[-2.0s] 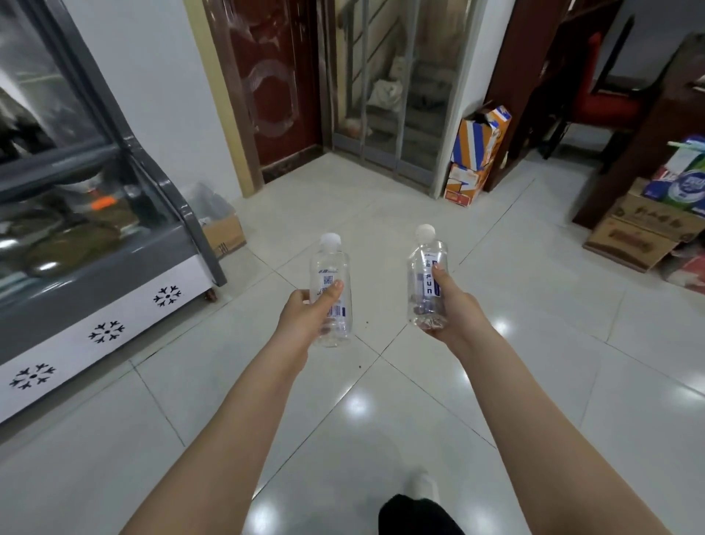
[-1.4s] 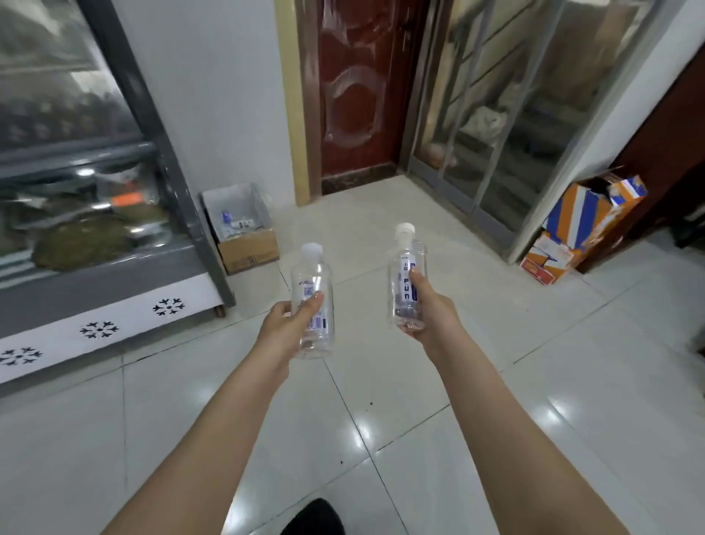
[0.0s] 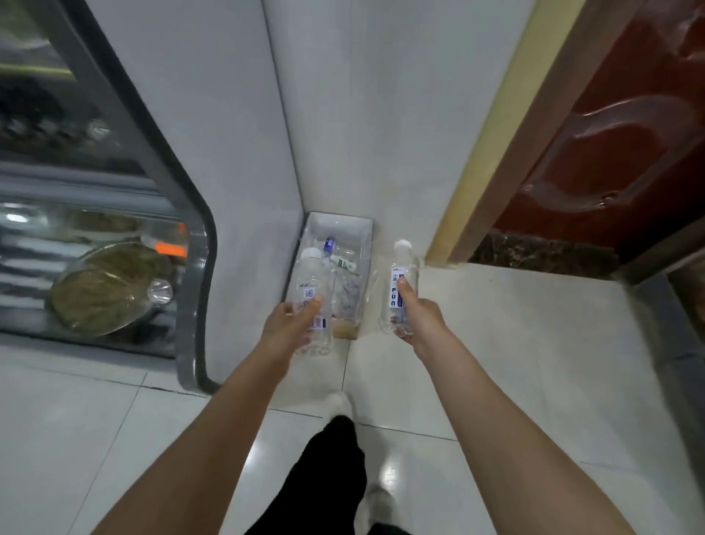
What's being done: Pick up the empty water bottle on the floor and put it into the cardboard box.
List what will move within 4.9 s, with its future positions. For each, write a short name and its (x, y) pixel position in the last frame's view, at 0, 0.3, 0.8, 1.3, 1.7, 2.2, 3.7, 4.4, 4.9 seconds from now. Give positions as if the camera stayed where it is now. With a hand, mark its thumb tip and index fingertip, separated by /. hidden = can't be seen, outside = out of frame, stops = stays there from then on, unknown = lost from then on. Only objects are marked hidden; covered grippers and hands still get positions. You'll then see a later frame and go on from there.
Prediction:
clear bottle with white cap and pale blue label: (312, 301) (317, 240) (321, 250) (318, 286) (315, 304) (312, 305) (317, 311) (317, 311) hidden
clear bottle with white cap and bold dark blue lettering: (401, 288) (379, 234) (352, 248) (335, 279) (335, 305) (334, 304) (343, 310) (343, 310) hidden
left hand: (320, 294)/(315, 308) (322, 235)/(319, 249) (322, 246)/(321, 258) (320, 282)/(319, 292) (321, 301)/(318, 314) (320, 307)/(316, 313) (309, 221)/(297, 216) (338, 232)/(297, 229) outside
right hand: (398, 279)/(391, 300) (377, 229)/(375, 247) (350, 241)/(356, 256) (333, 279)/(342, 284) (333, 301)/(341, 308) (333, 304)/(339, 307) (328, 214)/(330, 204) (346, 182)/(325, 148) outside/(218, 455)

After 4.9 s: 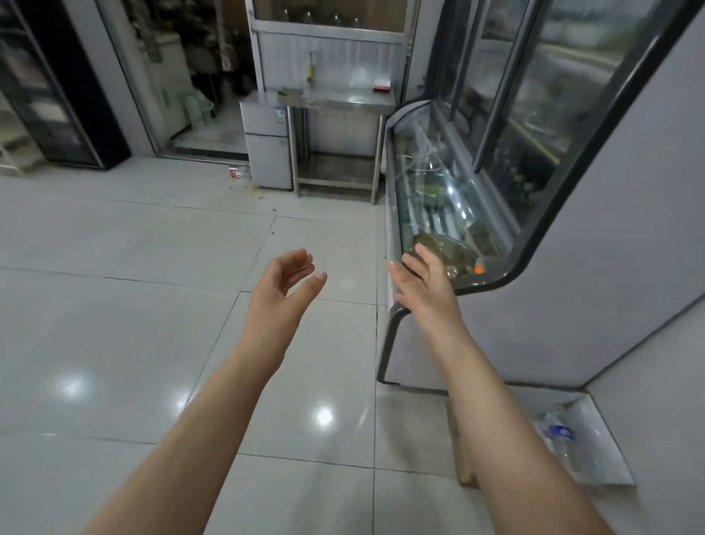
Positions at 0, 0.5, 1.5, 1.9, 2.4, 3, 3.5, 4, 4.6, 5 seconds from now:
left hand: (321, 272)/(310, 251) (60, 213)/(51, 195) (64, 102)/(62, 97) (75, 85)/(74, 81) (119, 69)/(117, 65) (127, 60)/(127, 57) (159, 61)/(159, 57) (181, 67)/(181, 63) (206, 93)/(207, 91) (222, 121)/(222, 121)
right hand: (388, 262)/(413, 240) (139, 204)/(184, 190) (106, 104)/(132, 105) (112, 85)/(133, 85) (145, 71)/(161, 74) (147, 63)/(160, 67) (175, 67)/(186, 73) (193, 73)/(201, 81) (213, 101)/(216, 109) (227, 132)/(228, 138)

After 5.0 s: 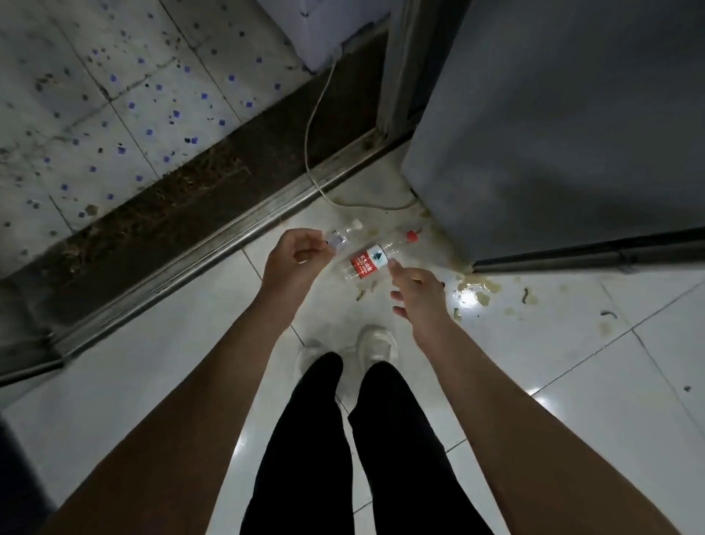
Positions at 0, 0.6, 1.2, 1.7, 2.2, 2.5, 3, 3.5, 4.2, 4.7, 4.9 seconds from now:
small clear bottle with white cap and pale label: (337, 238) (337, 238) (341, 241) (334, 246) (361, 280) (451, 422) outside hidden hidden hidden hidden
water bottle with red cap and red-white label: (376, 256) (376, 256) (377, 255) (390, 268) (457, 342) (596, 497) outside hidden hidden hidden hidden
left hand: (335, 246)/(326, 234) (345, 238)/(333, 227) (352, 250)/(335, 241) (345, 252)/(334, 250) (381, 289)/(359, 273) (508, 464)/(441, 384) unknown
right hand: (389, 263)/(398, 272) (370, 258)/(379, 276) (366, 249)/(377, 266) (383, 268)/(386, 277) (454, 338)/(443, 352) (597, 503)/(564, 497) outside unknown

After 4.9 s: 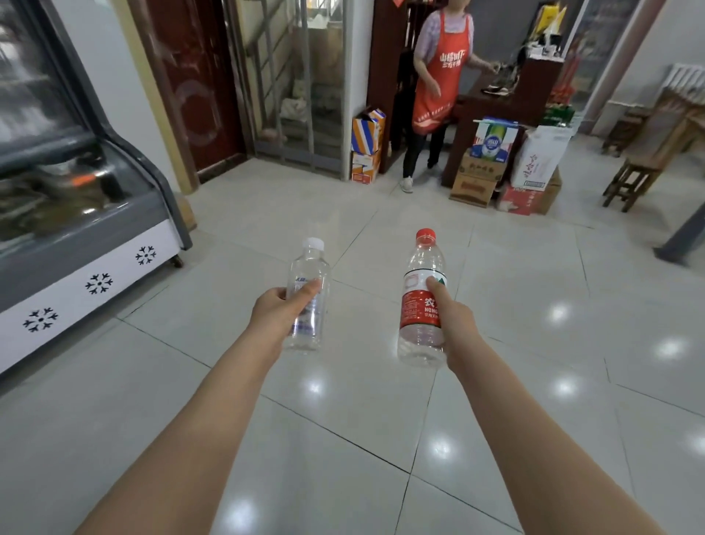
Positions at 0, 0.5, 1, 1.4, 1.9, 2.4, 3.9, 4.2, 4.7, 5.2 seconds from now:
small clear bottle with white cap and pale label: (307, 293) (322, 211) (338, 166) (317, 140) (298, 122) (274, 111) (158, 107) (142, 114) (134, 136) (149, 182)
water bottle with red cap and red-white label: (424, 298) (395, 209) (386, 165) (354, 137) (327, 116) (296, 109) (173, 105) (156, 112) (141, 135) (152, 178)
left hand: (318, 278)/(311, 298) (328, 197)/(324, 212) (340, 154)/(337, 168) (317, 129)/(315, 140) (298, 111)/(293, 125) (273, 101)/(271, 115) (153, 101)/(158, 111) (138, 109)/(144, 116) (129, 131)/(135, 139) (146, 179)/(150, 184)
right hand: (425, 280)/(419, 306) (394, 195)/(392, 217) (384, 154)/(383, 172) (352, 128)/(352, 143) (324, 107)/(326, 122) (293, 101)/(296, 113) (167, 99)/(174, 108) (151, 106)/(158, 116) (134, 130)/(143, 138) (145, 176)/(155, 181)

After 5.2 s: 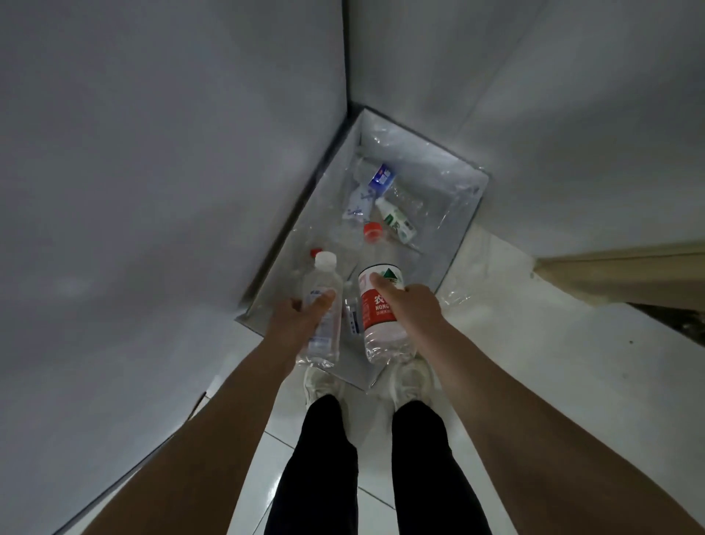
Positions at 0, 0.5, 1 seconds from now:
small clear bottle with white cap and pale label: (322, 310) (323, 297) (330, 293)
water bottle with red cap and red-white label: (382, 295) (360, 290) (357, 293)
left hand: (333, 292)/(325, 309) (335, 283)/(325, 297) (336, 282)/(319, 289)
right hand: (372, 272)/(386, 298) (353, 280)/(365, 293) (348, 289)/(363, 294)

